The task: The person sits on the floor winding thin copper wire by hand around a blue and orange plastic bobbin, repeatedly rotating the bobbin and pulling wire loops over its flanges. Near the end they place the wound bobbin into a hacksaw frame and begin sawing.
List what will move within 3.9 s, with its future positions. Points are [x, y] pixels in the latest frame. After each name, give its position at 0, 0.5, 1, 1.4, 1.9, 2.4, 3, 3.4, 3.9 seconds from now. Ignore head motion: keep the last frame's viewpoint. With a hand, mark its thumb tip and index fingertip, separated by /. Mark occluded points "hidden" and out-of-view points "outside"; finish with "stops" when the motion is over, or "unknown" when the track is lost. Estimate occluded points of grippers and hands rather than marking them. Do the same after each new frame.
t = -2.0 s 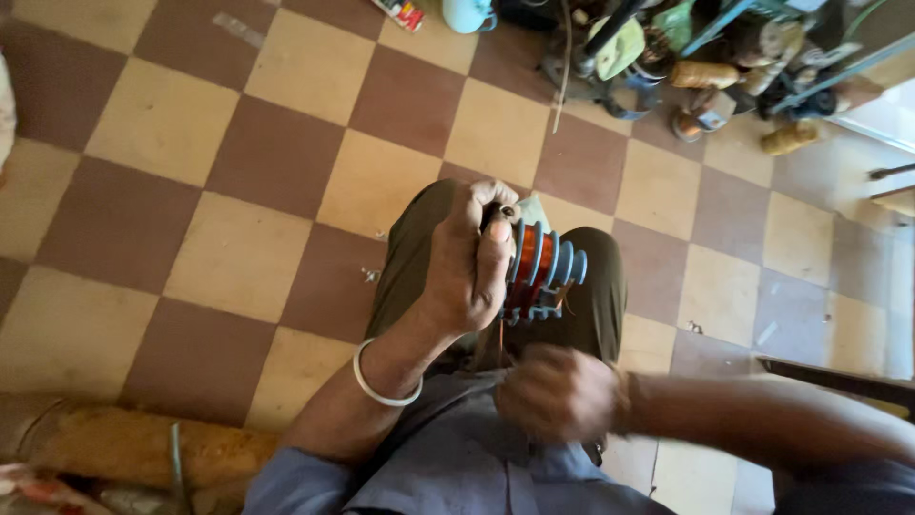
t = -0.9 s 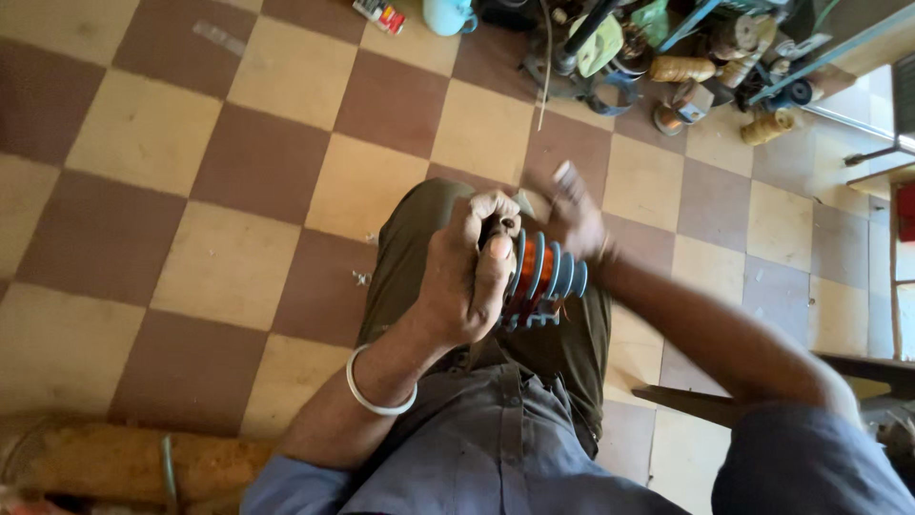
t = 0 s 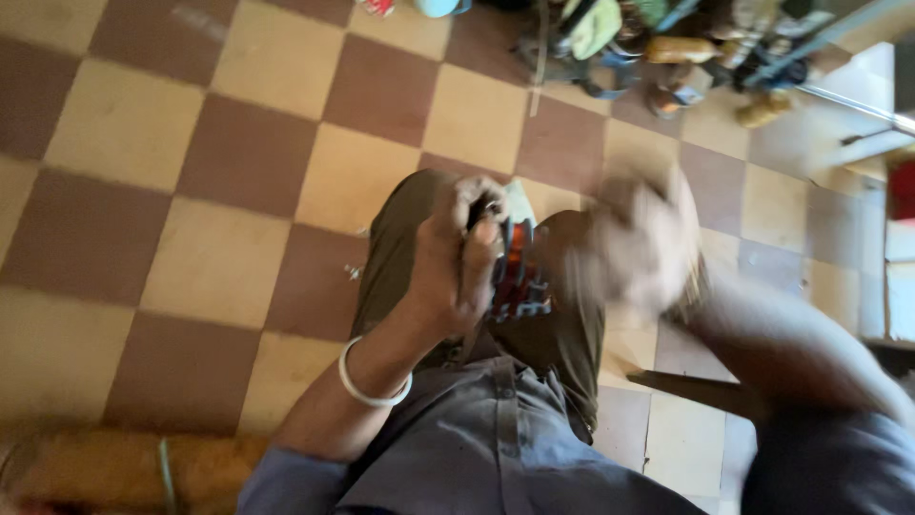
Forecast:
blue stepped plastic bobbin with copper coils: [518, 266] [524, 261] [522, 256] [527, 255] [537, 265] [553, 275] [546, 269] [547, 266] [547, 261]
left hand: [485, 219]/[495, 203] [479, 213]/[488, 190] [480, 211]/[484, 187] [487, 214]/[492, 192] [499, 225]/[502, 194] [518, 236]/[522, 199] [510, 230]/[516, 200] [515, 223]/[519, 193] [510, 217]/[514, 190]
right hand: [555, 224]/[536, 219] [517, 293]/[515, 288] [521, 361]/[510, 363] [486, 306]/[478, 301] [500, 248]/[487, 235] [545, 107]/[542, 93] [532, 162]/[513, 152] [589, 193]/[592, 180] [584, 266]/[565, 270]

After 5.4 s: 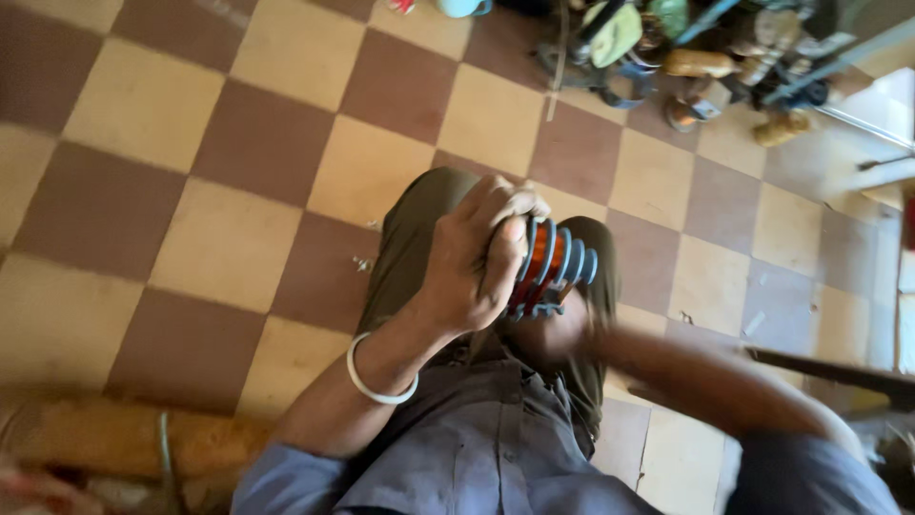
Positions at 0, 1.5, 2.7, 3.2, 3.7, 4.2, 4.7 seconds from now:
blue stepped plastic bobbin with copper coils: [548, 266] [588, 278] [561, 196] [598, 205] [539, 208] [525, 220] [579, 278]
thin copper wire strand: hidden hidden [511, 326] hidden hidden hidden [562, 167]
left hand: [515, 216]/[533, 209] [562, 233]/[589, 229] [523, 141]/[535, 135] [667, 71]/[683, 58] [531, 136]/[533, 131] [489, 141]/[515, 162] [543, 209]/[547, 196]
right hand: [501, 305]/[486, 283] [501, 226]/[500, 231] [505, 412]/[508, 387] [604, 454]/[608, 432] [603, 490]/[607, 469] [614, 436]/[632, 416] [611, 38]/[617, 26]

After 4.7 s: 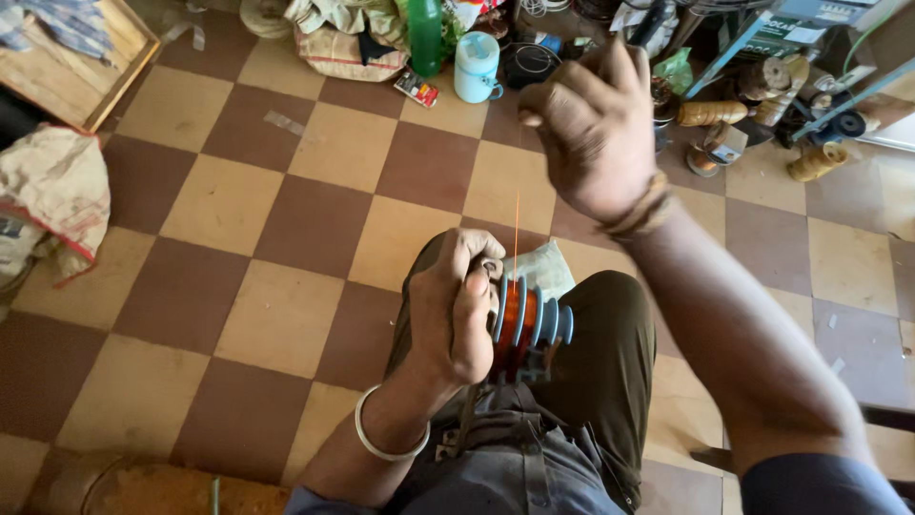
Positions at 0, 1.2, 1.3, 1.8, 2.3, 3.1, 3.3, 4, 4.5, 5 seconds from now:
blue stepped plastic bobbin with copper coils: [523, 323] [482, 305] [469, 298] [498, 312] [506, 310] [479, 303] [473, 300] [491, 311] [466, 302] [446, 303]
thin copper wire strand: [516, 229] hidden hidden hidden hidden hidden hidden [485, 250] [472, 340] [460, 421]
left hand: [475, 266]/[495, 255] [431, 246]/[453, 240] [422, 243]/[439, 239] [448, 254]/[472, 246] [457, 253]/[477, 243] [425, 255]/[449, 249] [420, 250]/[444, 245] [436, 257]/[462, 248] [410, 259]/[435, 251] [389, 254]/[417, 245]
right hand: [538, 125]/[538, 116] [484, 324]/[471, 303] [497, 402]/[481, 389] [481, 287]/[463, 274] [507, 189]/[491, 182] [474, 336]/[456, 330] [518, 332]/[503, 339] [510, 213]/[502, 200] [506, 335]/[482, 331] [500, 446]/[488, 441]

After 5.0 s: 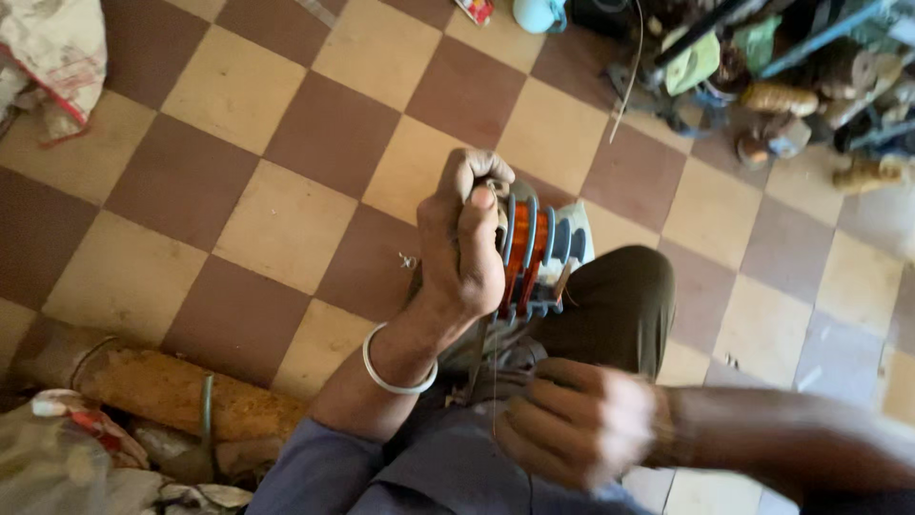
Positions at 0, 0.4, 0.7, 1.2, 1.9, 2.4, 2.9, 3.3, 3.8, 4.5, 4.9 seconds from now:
blue stepped plastic bobbin with copper coils: [533, 257] [564, 277] [560, 260] [540, 257] [578, 267] [567, 263] [557, 255] [557, 256] [580, 264] [577, 262] [548, 260]
thin copper wire strand: [496, 375] [499, 375] [501, 375] [504, 375] [574, 150] hidden hidden hidden [574, 203] hidden hidden
left hand: [485, 188]/[508, 183] [514, 202]/[536, 197] [512, 194]/[537, 189] [487, 189]/[513, 184] [539, 199]/[568, 201] [522, 191]/[558, 204] [511, 187]/[550, 201] [511, 187]/[548, 204] [536, 202]/[563, 195] [537, 194]/[566, 207] [503, 189]/[538, 196]
right hand: [534, 407]/[524, 401] [533, 243]/[515, 224] [588, 288]/[569, 301] [542, 396]/[527, 388] [638, 83]/[621, 75] [661, 177]/[655, 141] [653, 450]/[633, 425] [650, 297]/[676, 237] [588, 210]/[571, 214] [674, 114]/[663, 133] [525, 239]/[513, 216]

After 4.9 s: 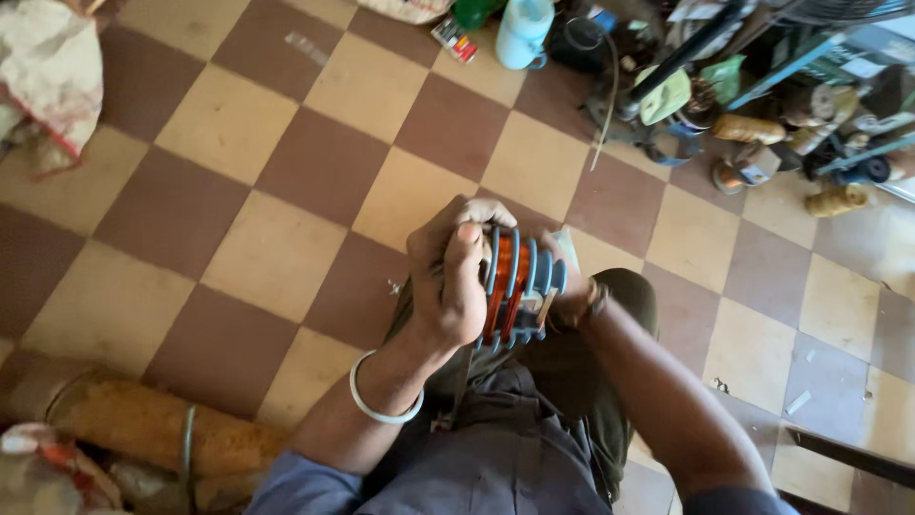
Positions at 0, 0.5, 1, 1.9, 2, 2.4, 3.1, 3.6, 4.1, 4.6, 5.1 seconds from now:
blue stepped plastic bobbin with copper coils: [516, 286] [529, 282] [501, 275] [530, 292] [527, 290] [512, 277] [544, 294] [503, 265] [549, 301] [506, 275] [552, 304]
thin copper wire strand: hidden hidden hidden hidden hidden [485, 376] [479, 355] [476, 342] [480, 347] [484, 353] [566, 214]
left hand: [471, 220]/[507, 226] [487, 218]/[509, 212] [453, 217]/[463, 193] [485, 231]/[520, 240] [479, 229]/[516, 239] [461, 214]/[495, 224] [500, 237]/[522, 232] [453, 203]/[488, 217] [502, 238]/[526, 227] [458, 212]/[492, 224] [511, 239]/[543, 237]
right hand: [503, 266]/[491, 244] [577, 301]/[578, 298] [496, 398]/[489, 390] [497, 324]/[491, 322] [489, 325]/[487, 324] [500, 443]/[503, 429] [513, 71]/[524, 85] [488, 371]/[483, 346] [528, 183]/[517, 168] [489, 382]/[485, 375] [601, 214]/[587, 184]

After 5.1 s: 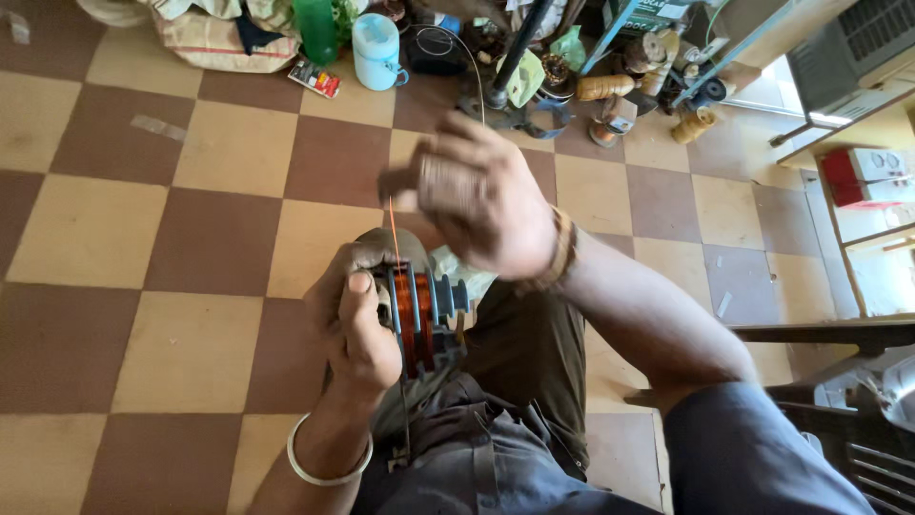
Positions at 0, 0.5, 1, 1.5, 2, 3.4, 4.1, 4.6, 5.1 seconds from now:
blue stepped plastic bobbin with copper coils: [423, 315] [395, 319] [428, 317] [386, 308] [395, 320] [364, 314] [378, 317] [404, 322] [411, 318]
thin copper wire strand: [393, 232] [395, 305] [396, 365] [397, 413] hidden hidden hidden hidden hidden
left hand: [359, 269]/[397, 255] [327, 278]/[373, 264] [358, 273]/[380, 238] [317, 271]/[363, 263] [321, 284]/[357, 259] [293, 278]/[308, 260] [306, 280]/[304, 260] [335, 279]/[330, 260] [348, 279]/[346, 263]
right hand: [427, 221]/[399, 200] [416, 363]/[398, 355] [397, 190]/[381, 177] [431, 472]/[423, 450] [393, 246]/[385, 236] [425, 360]/[400, 350] [395, 355]/[371, 353] [374, 261]/[371, 260] [396, 178]/[380, 172]

